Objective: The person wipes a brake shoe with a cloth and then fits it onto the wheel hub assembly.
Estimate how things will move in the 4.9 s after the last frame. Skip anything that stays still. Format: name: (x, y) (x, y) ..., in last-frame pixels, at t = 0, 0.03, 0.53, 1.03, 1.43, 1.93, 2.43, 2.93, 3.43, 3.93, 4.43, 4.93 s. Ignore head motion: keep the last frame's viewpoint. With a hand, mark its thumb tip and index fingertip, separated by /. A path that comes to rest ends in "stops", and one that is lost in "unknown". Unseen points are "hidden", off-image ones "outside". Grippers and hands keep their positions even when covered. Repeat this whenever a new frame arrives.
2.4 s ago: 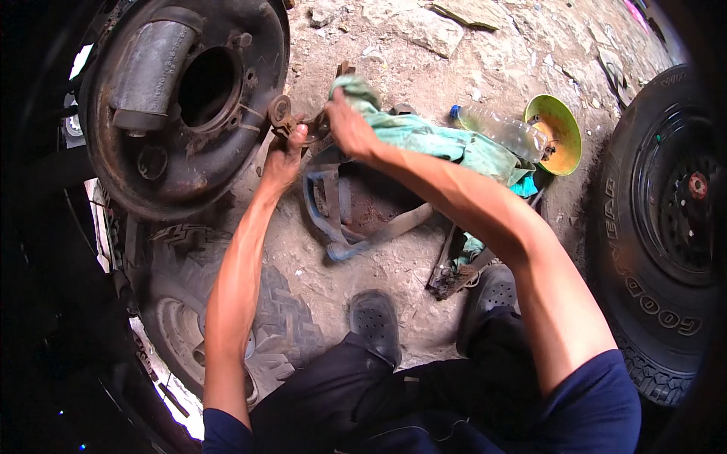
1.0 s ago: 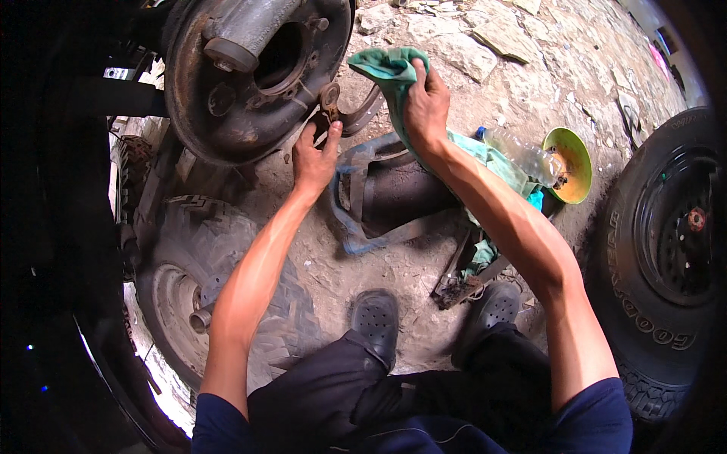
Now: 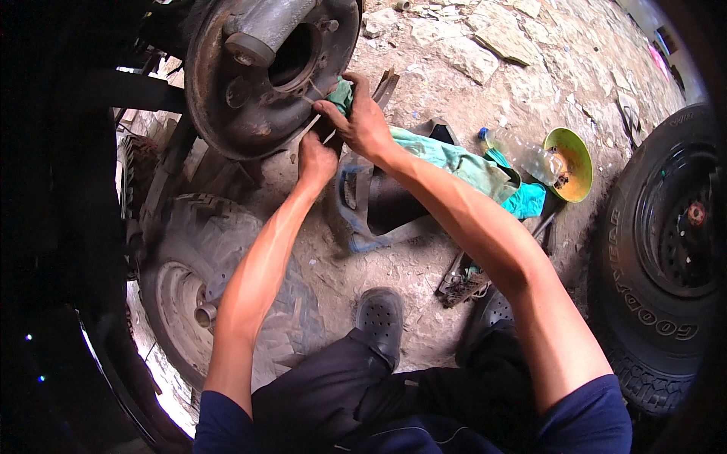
green cloth: (443, 159) (443, 159) (432, 183) (410, 166) (448, 157) (421, 164) (417, 167) (393, 121) (406, 156) (408, 159) (412, 157) (452, 152)
rusty curved brake arm with pivot bracket: (381, 95) (381, 95) (365, 115) (372, 102) (379, 44) (383, 100) (373, 101) (349, 126) (347, 107) (345, 108) (346, 108) (384, 88)
left hand: (339, 134)/(334, 116) (339, 134)/(335, 117) (329, 116)/(335, 111) (312, 118)/(311, 129) (316, 119)/(300, 114) (323, 110)/(324, 118) (319, 110)/(324, 111) (320, 114)/(329, 117) (333, 111)/(329, 109) (330, 109)/(332, 109) (330, 108)/(326, 109) (326, 110)/(324, 100)
right hand: (323, 106)/(348, 83) (323, 110)/(347, 84) (362, 132)/(379, 151) (347, 101)/(347, 118) (360, 43)/(394, 31) (359, 98)/(362, 117) (352, 101)/(359, 123) (375, 51)/(371, 57) (343, 72)/(342, 83) (349, 82)/(344, 87) (347, 81)/(343, 82) (329, 111)/(317, 99)

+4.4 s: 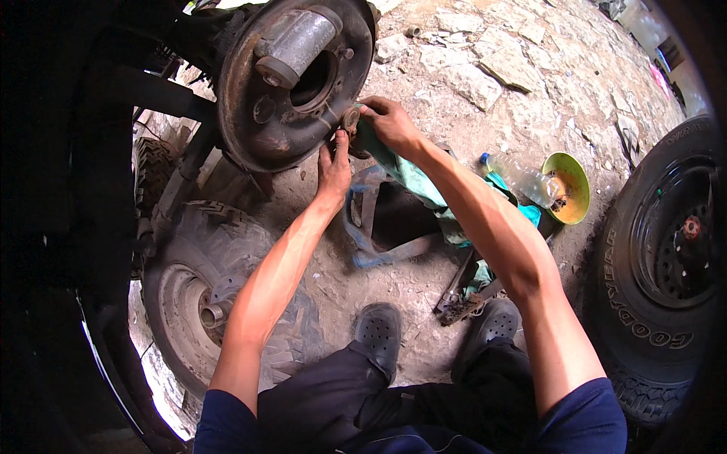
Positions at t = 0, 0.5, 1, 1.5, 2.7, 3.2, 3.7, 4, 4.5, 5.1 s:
green cloth: (415, 179) (451, 175) (455, 185) (461, 187) (436, 206) stops
rusty curved brake arm with pivot bracket: (356, 131) (391, 113) (392, 119) (392, 118) (393, 148) (389, 146) (383, 142) stops
left hand: (341, 130)/(337, 130) (337, 132)/(335, 121) (338, 129)/(343, 122) (339, 131)/(341, 121) (241, 101)/(211, 77) (232, 107)/(199, 87) (224, 116)/(197, 98) (228, 112)/(201, 97) (229, 113)/(199, 97) (259, 92)/(232, 81)
right hand: (357, 105)/(354, 105) (341, 133)/(330, 120) (345, 101)/(358, 92) (341, 118)/(354, 101) (342, 48)/(374, 1) (333, 40)/outside (338, 34)/outside (337, 29)/outside (348, 31)/outside (350, 37)/(391, 38)

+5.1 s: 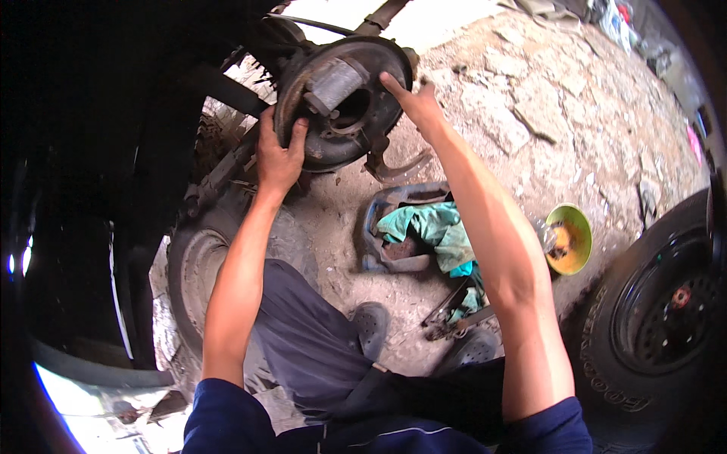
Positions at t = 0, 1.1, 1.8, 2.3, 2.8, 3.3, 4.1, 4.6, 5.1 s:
left hand: (303, 119)/(284, 105) (278, 121)/(274, 120) (274, 112)/(272, 113) stops
right hand: (381, 82)/(421, 82) (368, 81)/(398, 87) (368, 80)/(399, 73) (365, 80)/(405, 79) (372, 88)/(401, 77) (374, 90)/(405, 78) (366, 92)/(382, 105) (365, 100)/(382, 103) (381, 133)/(408, 132)

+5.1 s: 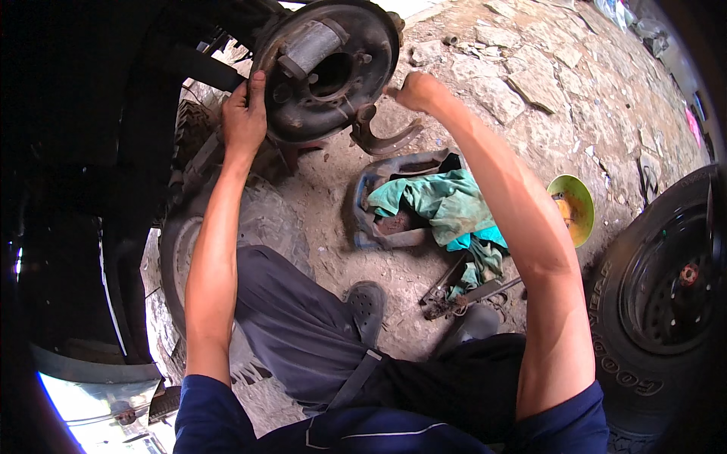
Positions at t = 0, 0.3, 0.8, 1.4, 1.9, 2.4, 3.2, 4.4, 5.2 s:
green cloth: (437, 205) (437, 205) (437, 205) (437, 205) (437, 205) (437, 205) (437, 205) (499, 257) (502, 279)
round brake backing plate with wheel cylinder: (325, 72) (330, 68) (328, 70) (339, 65) (333, 68) (334, 66) (331, 72) (322, 94) (322, 94)
rusty curved brake arm with pivot bracket: (383, 143) (382, 136) (383, 138) (368, 144) (352, 158) (394, 132) (382, 144) stops
left hand: (260, 73)/(263, 76) (266, 72)/(267, 73) (267, 71)/(268, 75) (274, 66)/(278, 72) (274, 67)/(277, 74) (275, 71)/(278, 77) (268, 92)/(254, 76) (493, 285)/(505, 262) (519, 282)/(503, 268)
right hand: (378, 96)/(407, 96) (353, 144)/(376, 134) (361, 142)/(380, 133) (363, 152)/(367, 141) (353, 149)/(357, 140) (383, 141)/(387, 123) (447, 180)/(460, 162) (510, 165)/(525, 165) (544, 208)/(552, 181)

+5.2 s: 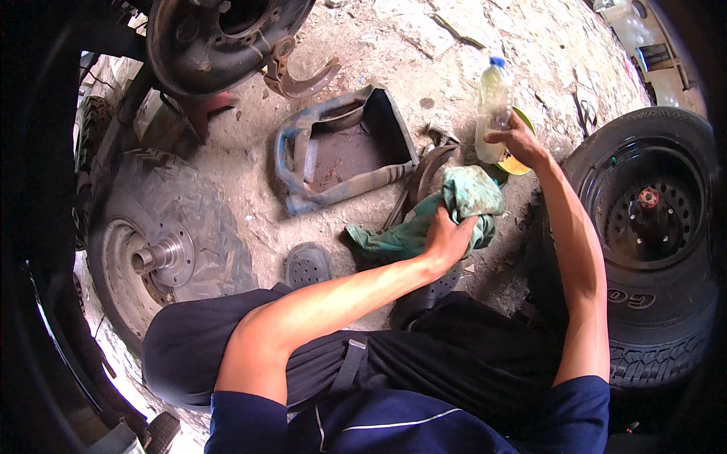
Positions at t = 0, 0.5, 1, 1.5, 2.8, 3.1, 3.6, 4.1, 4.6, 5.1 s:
green cloth: (449, 213) (435, 208) (435, 194) (434, 194) (420, 136) (486, 150) (489, 254) (489, 254) (489, 254) (495, 262)
clear plastic bottle with blue cap: (492, 111) (470, 153) (513, 136) (527, 133) (525, 115) stops
curved brown brake shoe: (427, 168) (427, 168) (427, 168) (427, 168) (427, 168) (427, 168) (427, 168) (432, 179) (422, 144) (410, 136)
left hand: (474, 213)/(451, 202) (465, 201)/(441, 199) (449, 182)/(427, 185) (446, 181)/(427, 183) (397, 45)/(423, 56) (463, 119)/(451, 133) (407, 103)/(399, 119) (417, 117)/(410, 130) (409, 97)/(438, 128) (356, 83)/(400, 102)
right hand: (485, 136)/(487, 110) (471, 170)/(481, 148) (504, 137)/(521, 129) (518, 139)/(539, 140) (395, 112)/(408, 85) (472, 140)/(473, 113) (445, 214)/(471, 201) (429, 192)/(437, 183) (447, 162)/(430, 157) (495, 248)/(497, 233)

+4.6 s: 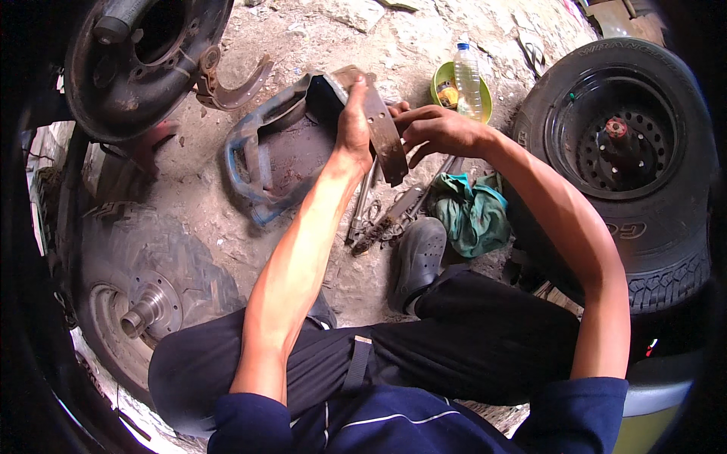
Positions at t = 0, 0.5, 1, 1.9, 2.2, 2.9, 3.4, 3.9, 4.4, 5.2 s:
green cloth: (473, 213) (476, 220) (412, 130) (396, 143) (398, 135) (369, 140) (416, 110) (370, 140) (376, 152) (375, 154)
curved brown brake shoe: (378, 123) (353, 119) (324, 106) (315, 47) (315, 37) (254, 61) (253, 92) (277, 71) (263, 69) (188, 116)
left hand: (354, 77)/(390, 101) (295, 75)/(345, 84) (278, 85)/(346, 77) (319, 65)/(341, 62) (352, 63)/(347, 78) (230, 73)/(285, 60) (213, 74)/(267, 56) (265, 71)/(316, 64) (286, 63)/(344, 69) (344, 80)/(344, 88)
right hand: (407, 134)/(388, 133) (473, 207)/(470, 191) (407, 93)/(392, 80) (342, 44)/(342, 66) (353, 25)/(343, 59) (362, 155)/(348, 134) (427, 39)/(400, 54) (339, 132)/(351, 124) (365, 137)/(374, 128) (383, 176)/(390, 160)

